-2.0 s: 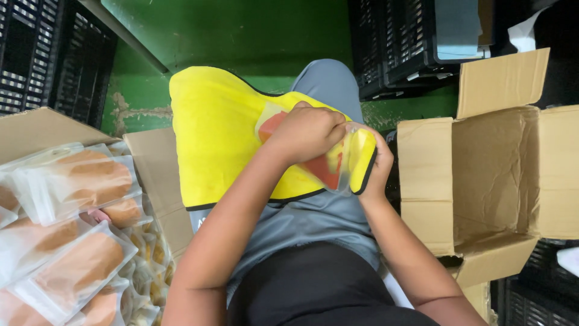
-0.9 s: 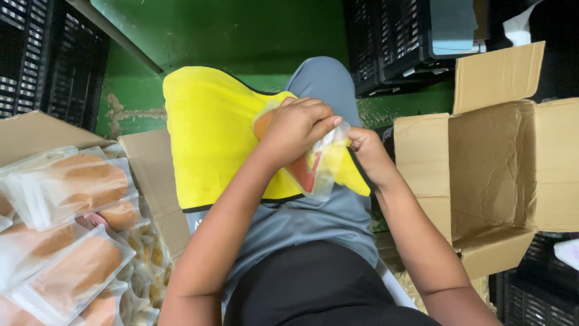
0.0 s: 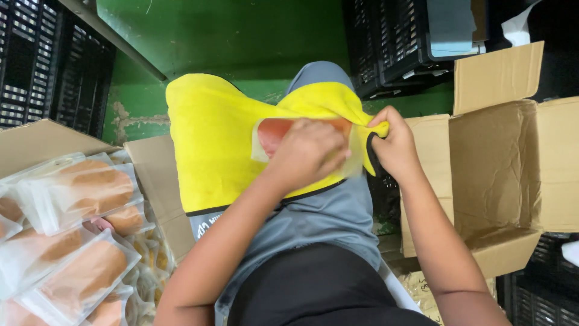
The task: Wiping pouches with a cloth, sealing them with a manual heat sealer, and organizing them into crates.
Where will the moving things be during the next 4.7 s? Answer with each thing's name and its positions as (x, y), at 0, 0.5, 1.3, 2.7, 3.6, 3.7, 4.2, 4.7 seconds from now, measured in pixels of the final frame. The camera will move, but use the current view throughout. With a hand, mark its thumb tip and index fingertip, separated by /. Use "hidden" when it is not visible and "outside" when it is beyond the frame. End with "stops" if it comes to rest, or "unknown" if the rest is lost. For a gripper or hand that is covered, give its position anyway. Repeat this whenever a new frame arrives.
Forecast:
yellow cloth with black trim: (237, 140) (238, 142) (234, 142) (234, 146) (233, 146) (233, 148) (235, 150) (299, 153)
red powder pouch with pink label: (303, 143) (310, 153) (305, 158) (299, 150) (295, 141) (295, 141) (292, 140) (278, 104)
left hand: (349, 154)/(342, 148) (347, 124)/(345, 131) (341, 128)/(328, 142) (334, 118)/(323, 135) (323, 109)/(314, 122) (325, 110)/(315, 123) (321, 100)/(311, 114) (228, 90)/(256, 111)
right hand: (378, 134)/(375, 119) (361, 135)/(377, 114) (342, 137)/(349, 120) (335, 144)/(348, 111) (339, 142)/(342, 135) (344, 137)/(345, 133) (335, 135)/(334, 118) (416, 109)/(413, 97)

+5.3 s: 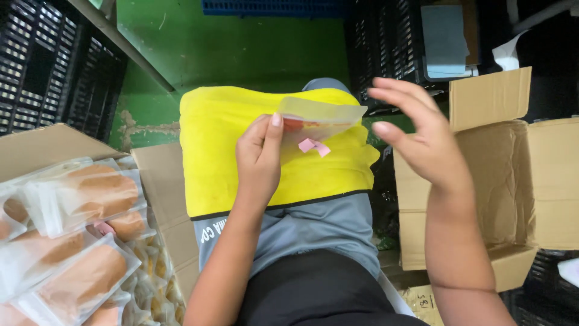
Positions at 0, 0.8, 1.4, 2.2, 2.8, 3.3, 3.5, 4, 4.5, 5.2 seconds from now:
red powder pouch with pink label: (312, 127) (309, 136) (309, 169) (312, 173) (312, 167) (322, 160) (320, 160) (338, 86) outside outside
left hand: (277, 117)/(298, 128) (313, 149)/(270, 100) (320, 165)/(311, 162) (318, 157)/(317, 164) (294, 150)/(308, 147) (317, 204)/(314, 164) (322, 204)/(319, 171) (329, 144)/(318, 119) outside outside
right hand: (376, 125)/(372, 93) (338, 110)/(325, 115) (313, 144)/(315, 106) (318, 172)/(315, 103) (335, 148)/(350, 73) (341, 134)/(341, 128) (343, 135)/(343, 133) (383, 39)/(393, 36) unknown

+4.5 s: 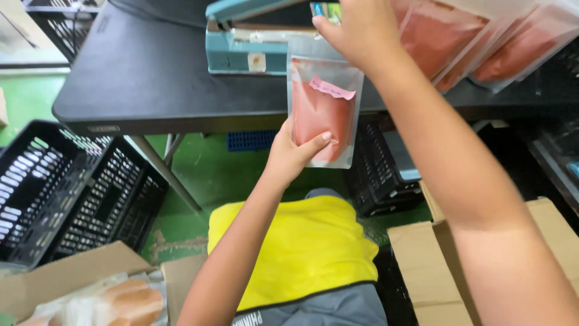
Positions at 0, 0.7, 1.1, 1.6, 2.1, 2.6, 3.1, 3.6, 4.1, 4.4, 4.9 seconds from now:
red powder pouch with pink label: (323, 107) (292, 76) (289, 74) (289, 76) (288, 76) (288, 76) (288, 79) (287, 79) (286, 78) (286, 80) (287, 75)
left hand: (329, 136)/(318, 117) (297, 82)/(279, 82) (293, 79)/(278, 81) (298, 85)/(281, 85) (298, 83)/(280, 83) (297, 84)/(279, 83) (295, 87)/(278, 87) (295, 86)/(278, 87) (294, 87)/(278, 87) (293, 88)/(279, 92) (290, 86)/(284, 94)

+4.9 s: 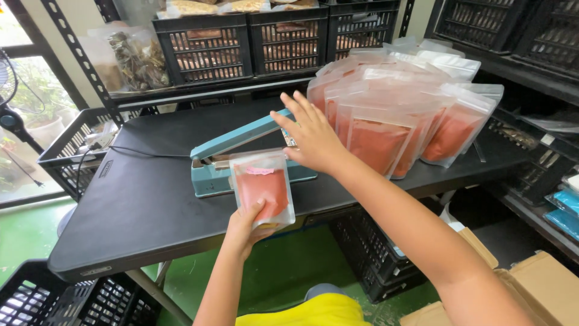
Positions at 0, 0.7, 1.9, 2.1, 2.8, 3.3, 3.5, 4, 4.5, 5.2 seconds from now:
red powder pouch with pink label: (262, 188) (313, 169) (355, 166) (352, 165) (342, 159) (383, 165) (414, 162) (457, 150) (452, 141) (453, 138)
red powder pouch: (375, 143) (375, 143) (375, 143) (375, 143) (375, 143) (375, 143) (375, 143) (402, 133) (395, 136) (362, 146)
red powder pouch: (413, 149) (413, 149) (413, 149) (413, 149) (413, 149) (413, 149) (413, 149) (413, 149) (413, 149) (386, 146)
left hand: (266, 199)/(263, 203) (316, 198)/(290, 177) (349, 191)/(335, 168) (345, 187)/(331, 171) (344, 184)/(334, 173) (364, 178)/(358, 169) (365, 172)/(346, 152) (381, 179)/(355, 144) (380, 177)/(362, 163) (360, 187)/(345, 175)
right hand: (289, 151)/(273, 114) (334, 133)/(330, 139) (379, 170)/(392, 160) (374, 170)/(394, 159) (387, 163)/(420, 148) (380, 175)/(403, 154) (413, 169)/(429, 152) (461, 161)/(482, 141) (440, 168)/(481, 140) (371, 171)/(405, 157)

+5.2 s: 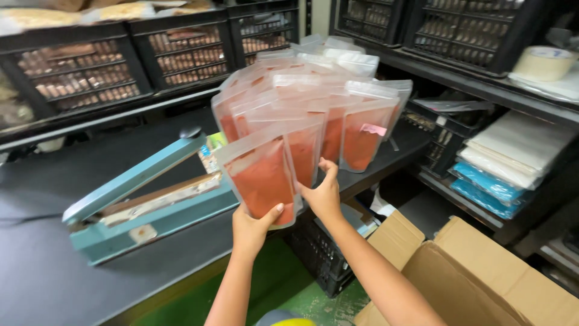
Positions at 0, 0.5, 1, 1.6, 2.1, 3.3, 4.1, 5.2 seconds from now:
red powder pouch: (262, 178) (211, 234) outside outside outside outside outside outside
red powder pouch: (304, 154) (292, 176) (153, 269) outside outside outside outside outside
left hand: (283, 206)/(267, 195) (248, 249)/(233, 237) outside outside outside outside outside outside
right hand: (295, 183)/(325, 162) (281, 204)/(307, 177) (177, 294)/(194, 254) outside outside outside outside outside

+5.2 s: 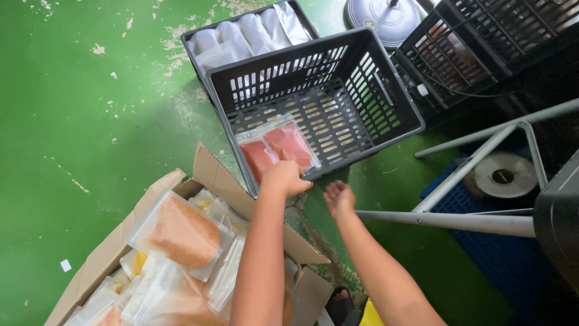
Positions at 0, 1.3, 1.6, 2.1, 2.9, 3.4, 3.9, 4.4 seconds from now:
black plastic crate: (312, 109) (322, 113) (331, 111) (332, 119) (323, 104) (320, 124) (339, 124) (329, 127)
left hand: (310, 185)/(304, 183) (311, 192)/(308, 190) (311, 194)/(308, 191) (309, 186)/(304, 185) (309, 184)/(302, 181) (294, 199)/(287, 194) (292, 203)/(285, 197) (297, 201)/(288, 195)
right hand: (342, 182)/(339, 181) (312, 190)/(310, 190) (309, 189)/(305, 186) (324, 177)/(322, 176) (399, 140)/(382, 143) (384, 174)/(376, 174) (321, 212)/(320, 211) (294, 197)/(290, 194)

